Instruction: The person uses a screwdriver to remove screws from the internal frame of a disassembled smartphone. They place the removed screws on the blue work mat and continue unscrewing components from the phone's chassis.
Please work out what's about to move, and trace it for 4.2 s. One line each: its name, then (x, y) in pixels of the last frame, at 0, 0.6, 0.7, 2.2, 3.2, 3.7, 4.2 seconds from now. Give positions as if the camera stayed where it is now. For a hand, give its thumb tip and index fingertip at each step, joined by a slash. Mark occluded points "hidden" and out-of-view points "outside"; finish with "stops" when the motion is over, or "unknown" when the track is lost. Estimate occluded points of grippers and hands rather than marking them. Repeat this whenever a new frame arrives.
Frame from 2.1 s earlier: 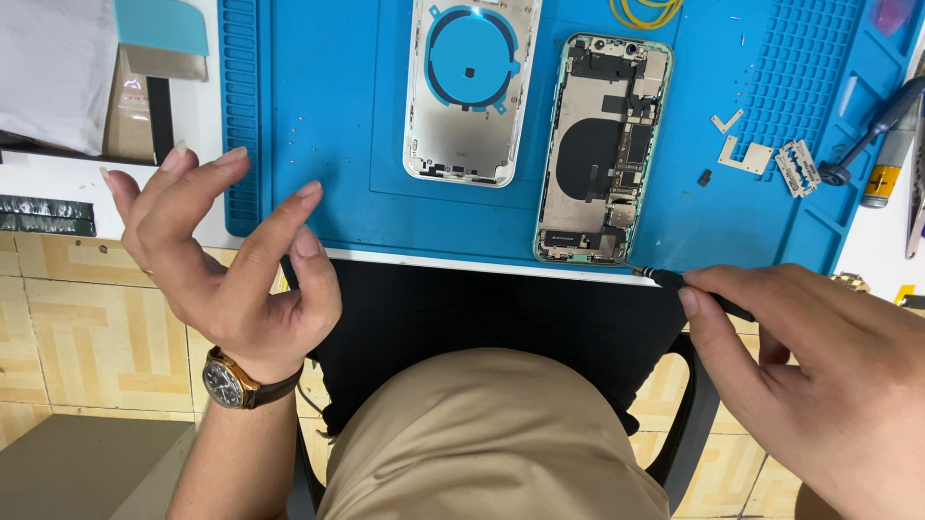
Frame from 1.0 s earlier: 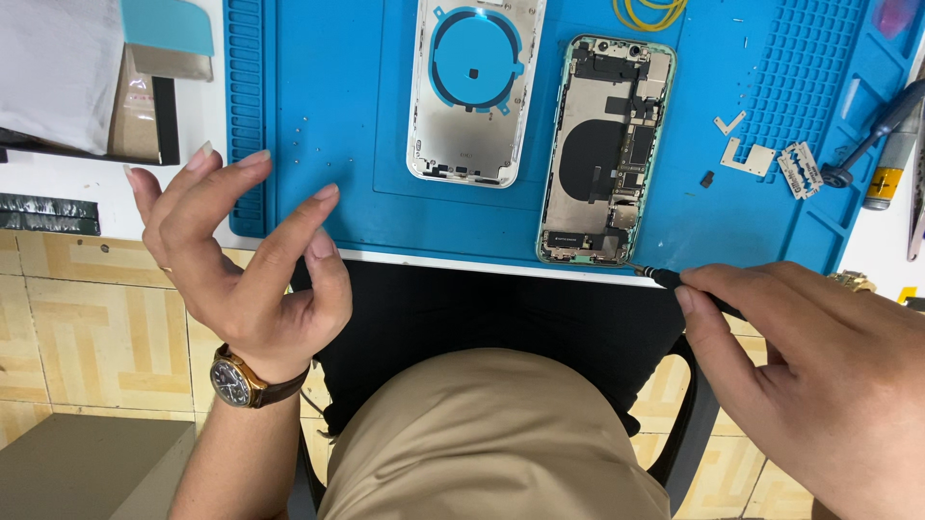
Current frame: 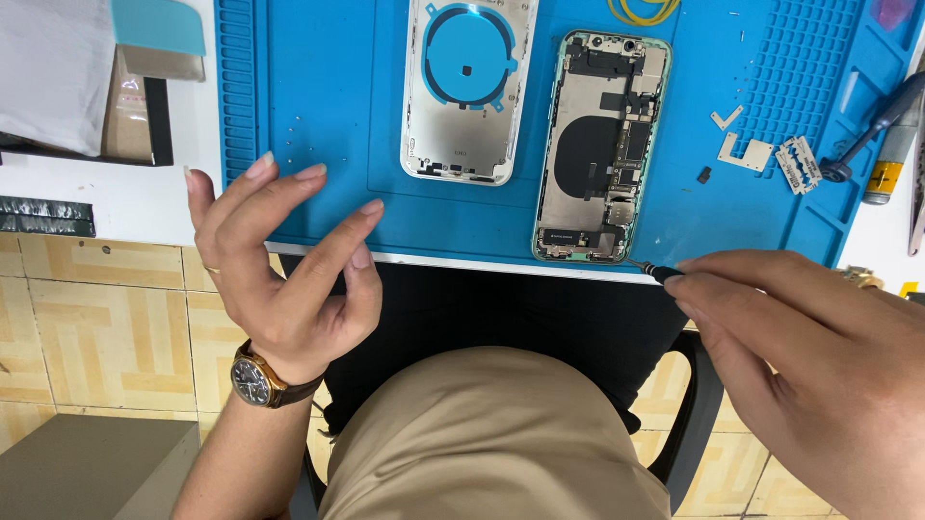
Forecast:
black precision screwdriver: (671, 276) (626, 268) (542, 245) (693, 262) (682, 259) (677, 258) (422, 165)
left hand: (348, 245)/(380, 210) (368, 244)/(397, 212) (344, 230)/(368, 190) (340, 240)/(369, 204) (350, 251)/(381, 214) (347, 247)/(378, 215) (312, 199)/(318, 121)
right hand: (697, 333)/(676, 290) (646, 311)/(643, 263) (561, 281)/(566, 252) (702, 274)/(705, 263) (698, 283)/(647, 229) (709, 312)/(686, 263) (436, 187)/(435, 161)

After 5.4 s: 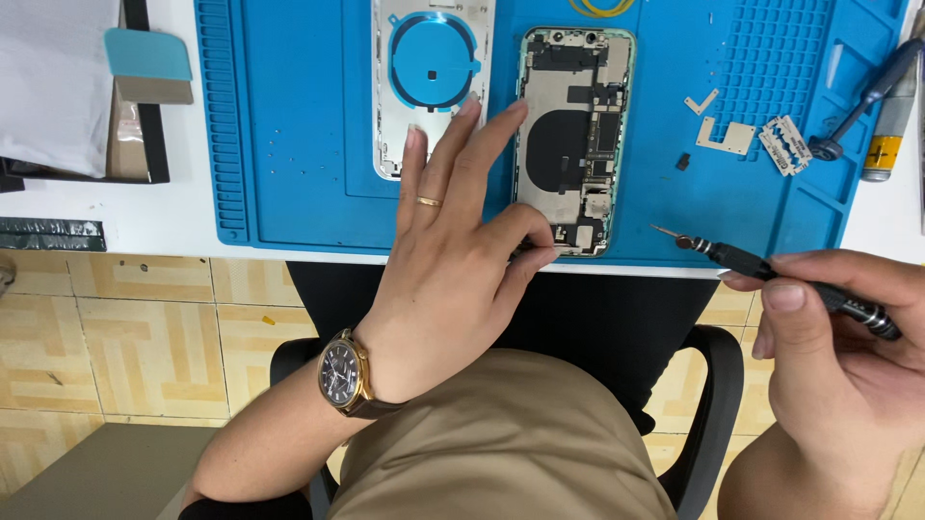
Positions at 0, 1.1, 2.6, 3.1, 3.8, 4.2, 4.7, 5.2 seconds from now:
black precision screwdriver: (788, 279) (659, 271) (581, 241) (582, 241) (630, 253) (628, 251) (716, 236) (729, 252)
long silver metal bracket: (556, 250) (270, 38) stops
left hand: (541, 240)/(539, 256) (535, 281)/(530, 247) (563, 312)/(548, 235) (545, 331)/(540, 248) (500, 228)/(512, 217) (569, 227)/(546, 220) (291, 59)/(294, 70) (273, 62)/(264, 40)
right hand: (779, 284)/(799, 266) (616, 258)/(641, 259) (582, 277)/(658, 282) (578, 268)/(665, 275) (641, 300)/(600, 252) (651, 314)/(614, 262) (738, 283)/(714, 242) (758, 289)/(736, 256)

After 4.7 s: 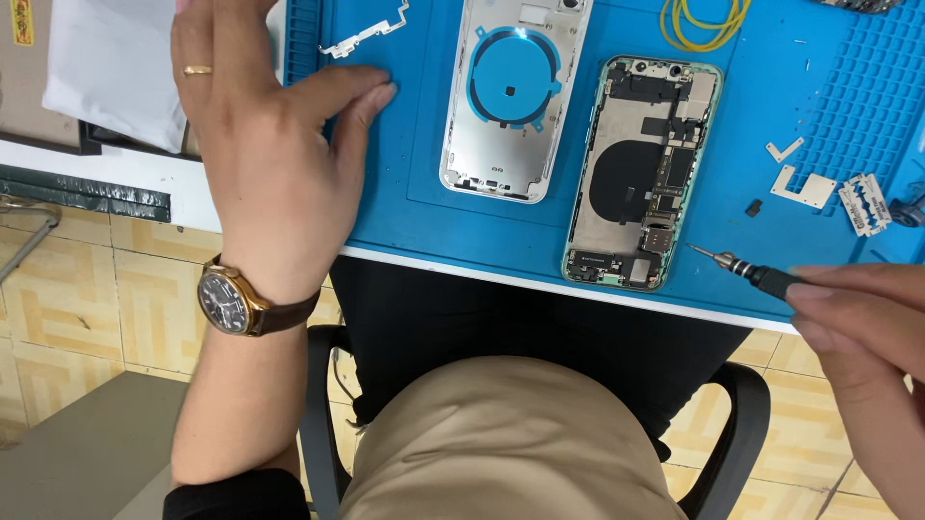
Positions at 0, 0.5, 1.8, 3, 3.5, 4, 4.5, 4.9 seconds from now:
black precision screwdriver: (788, 286) (794, 303) hidden (722, 285) (702, 300) (717, 301) (897, 275) outside
left hand: (389, 61)/(386, 71) (366, 61)/(361, 38) (568, 277)/(579, 260) (621, 247)/(633, 258) (644, 253)/(643, 265) (669, 289)/(670, 276) (684, 332)/(684, 281) (679, 326)/(698, 289)
right hand: (805, 338)/(784, 292) (822, 346)/(801, 308) (661, 355)/(656, 273) (740, 330)/(736, 289) (720, 356)/(712, 300) (731, 350)/(730, 303) outside outside

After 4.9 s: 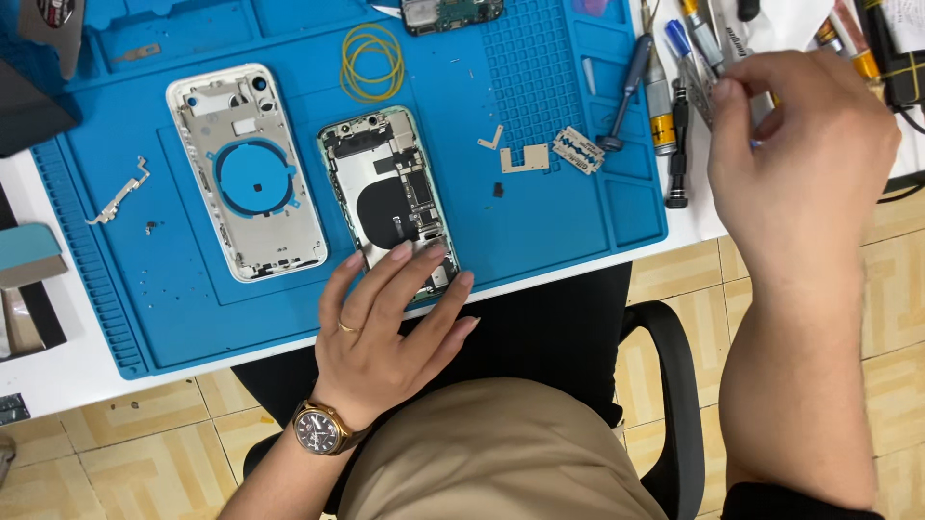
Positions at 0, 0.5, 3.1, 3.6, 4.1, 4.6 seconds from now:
silver screwdriver with yellow band: hidden hidden (721, 273) (561, 261) (544, 285) (492, 296)
left hand: (473, 313)/(468, 277) (469, 313)/(469, 280) (473, 338)/(466, 293) (443, 332)/(447, 293) (446, 323)/(443, 291) (426, 290)/(410, 278)
right hand: (730, 85)/(727, 82) (721, 8)/(731, 23) (755, 259)/(738, 246) (547, 261)/(556, 239) (515, 291)/(532, 270) (507, 328)/(520, 305)

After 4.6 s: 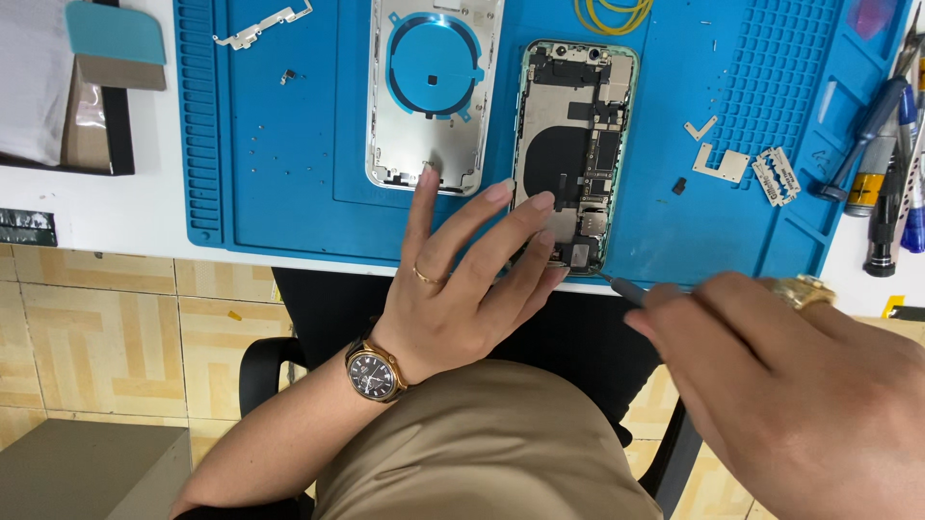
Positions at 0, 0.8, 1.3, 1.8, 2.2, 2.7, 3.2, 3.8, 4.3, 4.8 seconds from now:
silver screwdriver with yellow band: (636, 295) (666, 287) (666, 280) (629, 273) (644, 275) (740, 296) (759, 299) (818, 262) (878, 223) outside
left hand: (567, 264)/(546, 244) (574, 278)/(554, 256) (571, 254)/(566, 256) (532, 215)/(535, 218) (575, 250)/(559, 242) (587, 274)/(554, 229) (584, 254)/(563, 235) (595, 263)/(588, 233) (596, 268)/(591, 240) (591, 270)/(587, 244)
right hand: (643, 334)/(667, 315) (651, 340)/(636, 285) (677, 338)/(669, 276) (650, 322)/(642, 275) (662, 334)/(657, 269) (699, 330)/(711, 269) (741, 307)/(732, 296) outside outside outside

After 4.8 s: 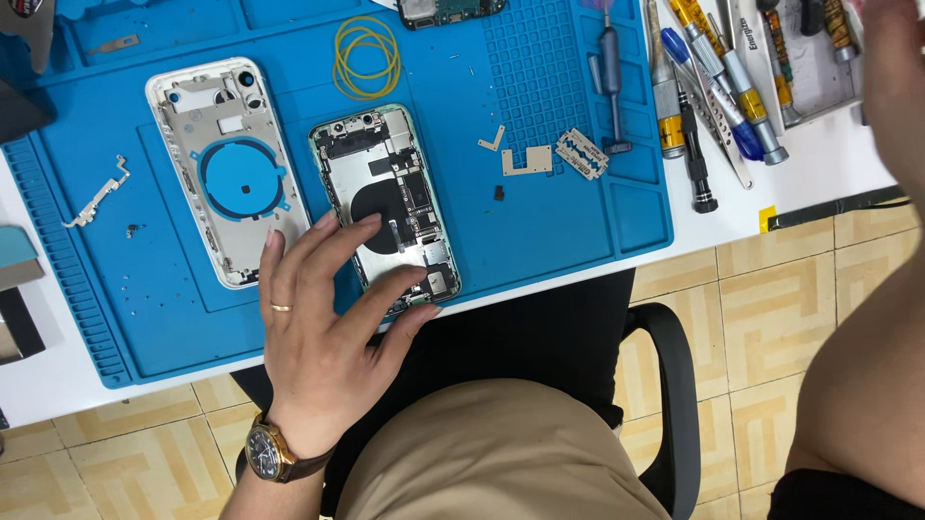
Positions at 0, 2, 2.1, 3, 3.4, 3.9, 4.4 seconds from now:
black precision screwdriver: (694, 156) (694, 156) (694, 156) (761, 171) (621, 285) (542, 234) (521, 256)
left hand: (433, 300)/(418, 279) (440, 301)/(426, 281) (443, 303)/(426, 281) (447, 305)/(426, 283) (433, 303)/(403, 279) (429, 291)/(413, 254) (425, 287)/(411, 254)
right hand: outside/(863, 43) outside/(893, 59) outside/(883, 56) (812, 207)/(778, 164) (590, 270)/(604, 268) (510, 245)/(536, 213) (456, 252)/(489, 232)

